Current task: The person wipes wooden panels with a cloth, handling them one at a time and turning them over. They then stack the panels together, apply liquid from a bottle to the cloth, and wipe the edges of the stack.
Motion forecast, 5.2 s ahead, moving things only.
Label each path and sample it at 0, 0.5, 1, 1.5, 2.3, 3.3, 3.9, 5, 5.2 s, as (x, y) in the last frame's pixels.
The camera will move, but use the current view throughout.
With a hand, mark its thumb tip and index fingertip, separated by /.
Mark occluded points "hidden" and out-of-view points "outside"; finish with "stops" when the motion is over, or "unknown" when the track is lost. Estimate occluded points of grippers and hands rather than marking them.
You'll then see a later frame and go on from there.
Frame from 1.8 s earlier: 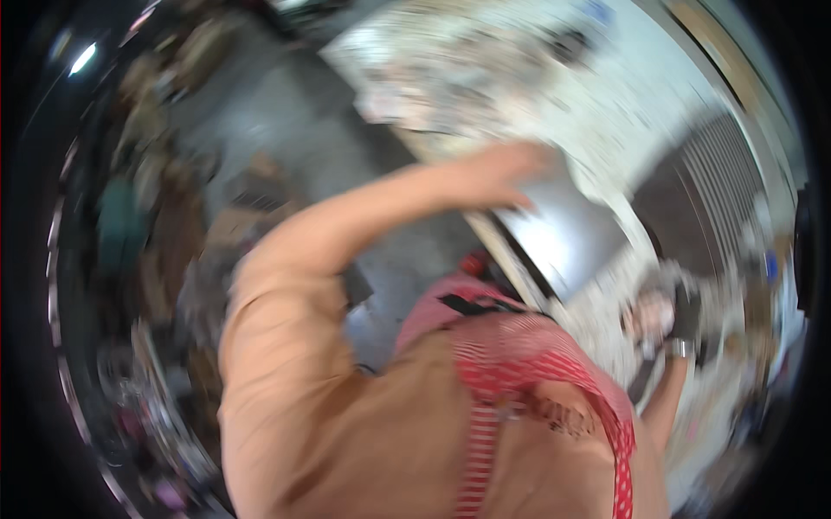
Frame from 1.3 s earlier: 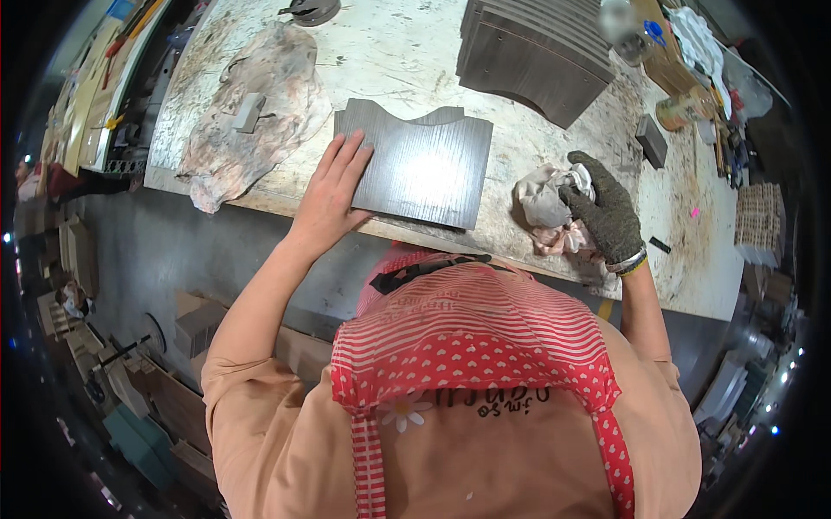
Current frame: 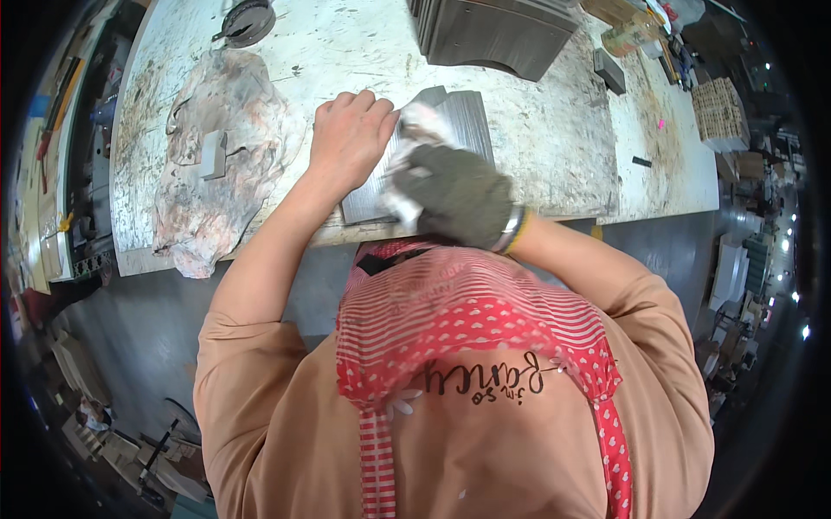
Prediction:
stained white wiping cloth: (415, 149) (578, 169) (653, 170) (643, 137) (625, 165) (638, 166) (642, 167) (613, 167) (610, 163)
plastic bottle with orange cap: (628, 36) (628, 36) (628, 36) (628, 36) (625, 22) (623, 136) (626, 123) (628, 39) (629, 38)
grey wooden panel with curved cutout: (422, 156) (423, 130) stops
left hand: (390, 114)/(384, 108) (550, 120)/(549, 101) (631, 165)/(640, 137) (644, 87)/(645, 90) (637, 43)/(618, 14) (617, 144)/(633, 122) (619, 130)/(640, 111) (631, 46)/(622, 22) (623, 38)/(611, 14)
right hand: (427, 197)/(414, 174) (627, 158)/(612, 135) (677, 164)/(667, 147) (686, 155)/(675, 129) (636, 175)/(628, 157) (654, 171)/(641, 150) (664, 160)/(642, 141) (640, 168)/(627, 149) (638, 166)/(622, 146)

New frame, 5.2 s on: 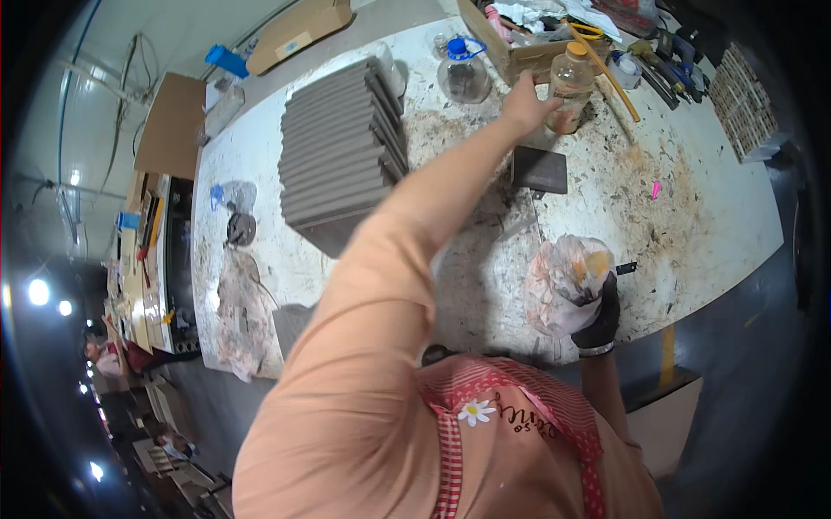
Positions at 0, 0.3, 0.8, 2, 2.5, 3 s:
stained white wiping cloth: (569, 283) (579, 274) (346, 342) (309, 354) (316, 338) (425, 338)
grey wooden panel with curved cutout: (293, 324) (293, 324) (315, 336) (315, 332) (311, 331) (315, 339)
left hand: (556, 101)/(534, 73) (351, 213)/(351, 194) (324, 295)/(323, 289) (328, 296)/(337, 289) (327, 298)/(339, 288) (323, 302)/(330, 289)
right hand: (613, 274)/(590, 253) (620, 256)/(591, 239) (354, 360)/(347, 328) (312, 368)/(304, 354) (320, 356)/(312, 346) (406, 315)/(416, 307)

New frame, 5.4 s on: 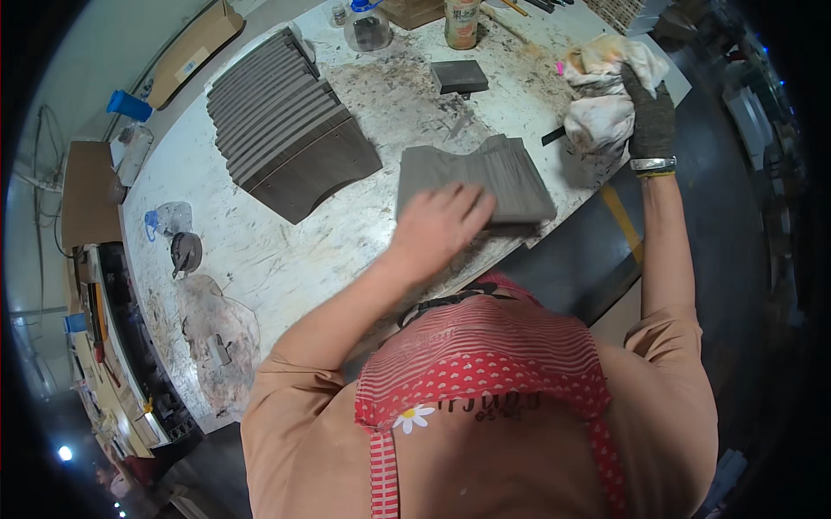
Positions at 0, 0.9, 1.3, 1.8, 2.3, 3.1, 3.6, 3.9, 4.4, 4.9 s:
stained white wiping cloth: (604, 97) (471, 179) (455, 162) (518, 165) (572, 175) (492, 177) (458, 162) (530, 134) (570, 154) (475, 175)
grey wooden panel with curved cutout: (476, 184) (443, 181) (474, 182) (473, 194) (468, 192) (457, 187) (458, 188) (468, 188) (411, 180) (322, 208)
left hand: (458, 213)/(482, 187) (446, 242)/(452, 221) (448, 245)/(460, 227) (425, 185)/(427, 159) (420, 219)/(431, 189) (448, 240)/(454, 219) (436, 243)/(444, 222) (470, 235)/(468, 189) (374, 180)/(368, 158) (413, 240)/(415, 217)
right hand: (624, 92)/(616, 57) (470, 199)/(453, 172) (446, 182)/(420, 162) (523, 190)/(511, 170) (583, 159)/(582, 140) (491, 198)/(488, 153) (470, 178)/(453, 152) (533, 125)/(536, 105) (582, 155)/(583, 136) (480, 201)/(469, 165)

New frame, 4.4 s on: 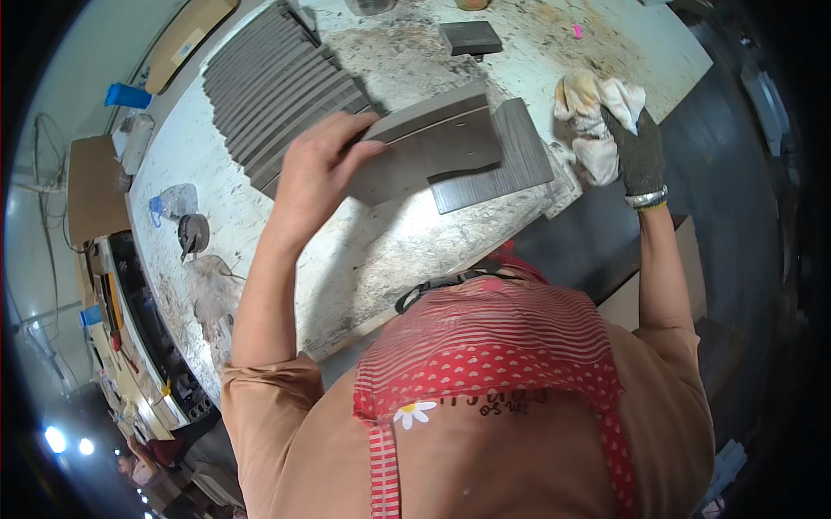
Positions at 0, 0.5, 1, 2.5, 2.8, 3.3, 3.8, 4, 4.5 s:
stained white wiping cloth: (593, 119) (491, 139) (510, 149) (464, 139) (570, 87) (547, 86) stops
grey wooden panel with curved cutout: (422, 145) (328, 178) (328, 178) (328, 178) (328, 178) hidden hidden hidden hidden
grey wooden panel with curved cutout: (496, 162) (496, 162) (469, 162) (460, 207) (431, 192) (347, 196) (325, 190) (336, 191) (333, 183)
stack of grey wooden panels: (279, 91) (279, 91) (279, 91) (279, 91) (279, 91) (279, 91) (295, 120) (301, 118) (297, 110)
left hand: (379, 146)/(373, 123) (426, 209)/(427, 185) (436, 219)/(442, 196) (404, 173)/(405, 165) (362, 194)/(365, 188) (291, 205)/(267, 191) (251, 205)/(273, 177) (264, 200)/(295, 179) (242, 180)/(277, 161)
right hand: (607, 121)/(608, 101) (499, 167)/(485, 129) (515, 173)/(496, 144) (456, 194)/(437, 160) (564, 75)/(565, 56) (415, 185)/(401, 147) (413, 86)/(412, 76) (388, 86)/(373, 93) (359, 48)/(342, 74)

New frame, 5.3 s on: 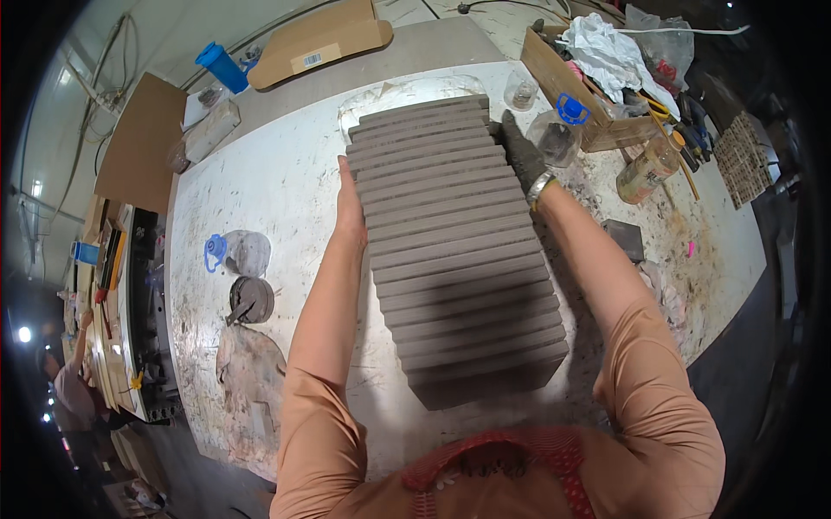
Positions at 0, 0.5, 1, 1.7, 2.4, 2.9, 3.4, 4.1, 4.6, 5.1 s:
stack of grey wooden panels: (454, 247) (467, 312) (465, 324) (508, 309) (560, 281) (557, 282) (479, 327) (421, 342) (406, 342) (413, 337)
left hand: (336, 155)/(370, 161) (355, 230)/(395, 222) (355, 205)/(396, 204) (367, 217)/(404, 206) (295, 366)/(306, 344) (340, 361)/(360, 324) (379, 247)/(360, 214) (353, 226)/(354, 226) (337, 221)/(337, 221) (287, 248)/(290, 230)
right hand: (504, 105)/(474, 121) (527, 192)/(506, 182) (530, 199)/(515, 184) (558, 200)/(546, 184) (573, 210)/(565, 194) (566, 209)/(558, 192) (525, 208)/(519, 185) (605, 250)/(587, 238) (599, 259)/(577, 253) (543, 237)/(538, 205)

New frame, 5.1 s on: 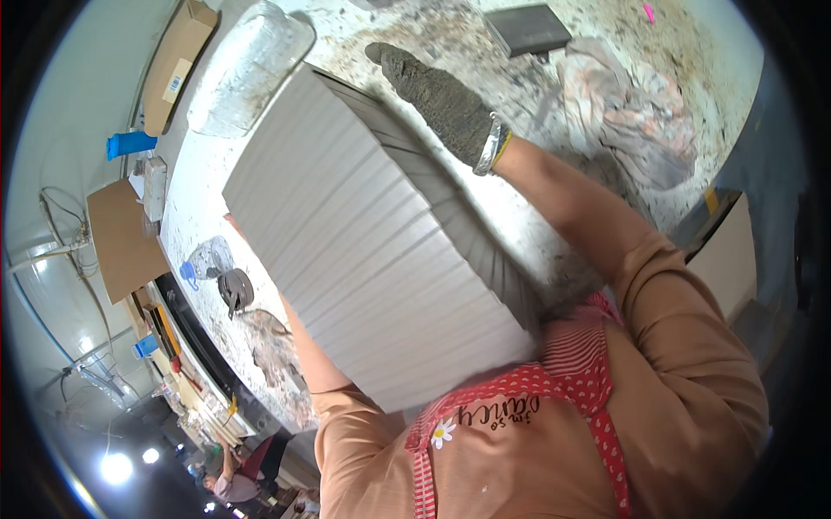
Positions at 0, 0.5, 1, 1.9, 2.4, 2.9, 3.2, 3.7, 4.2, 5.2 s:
stained white wiping cloth: (630, 114) (630, 114) (630, 114) (630, 114) (630, 114) (630, 114) (630, 114) (630, 114) (609, 89) (694, 103)
stack of grey wooden panels: (377, 247) (380, 266) (352, 317) (393, 270) (415, 237) (443, 208) (441, 203) (436, 226) (432, 209) (473, 360)
left hand: (225, 243)/(228, 224) (241, 305)/(245, 279) (207, 306)/(218, 276) (263, 135)/(240, 134) (262, 131)/(250, 129) (218, 169)/(239, 156) (219, 158)/(233, 141) (206, 194)/(230, 155) (212, 197)/(226, 173) unknown
right hand: (390, 88)/(369, 60) (323, 159)/(300, 135) (305, 192)/(314, 198) (580, 311)/(559, 292) (579, 287)/(570, 252) (562, 282)/(558, 243) (544, 309)/(535, 269) (604, 296)/(575, 240) (580, 108)/(578, 70) (717, 36)/(683, 16)

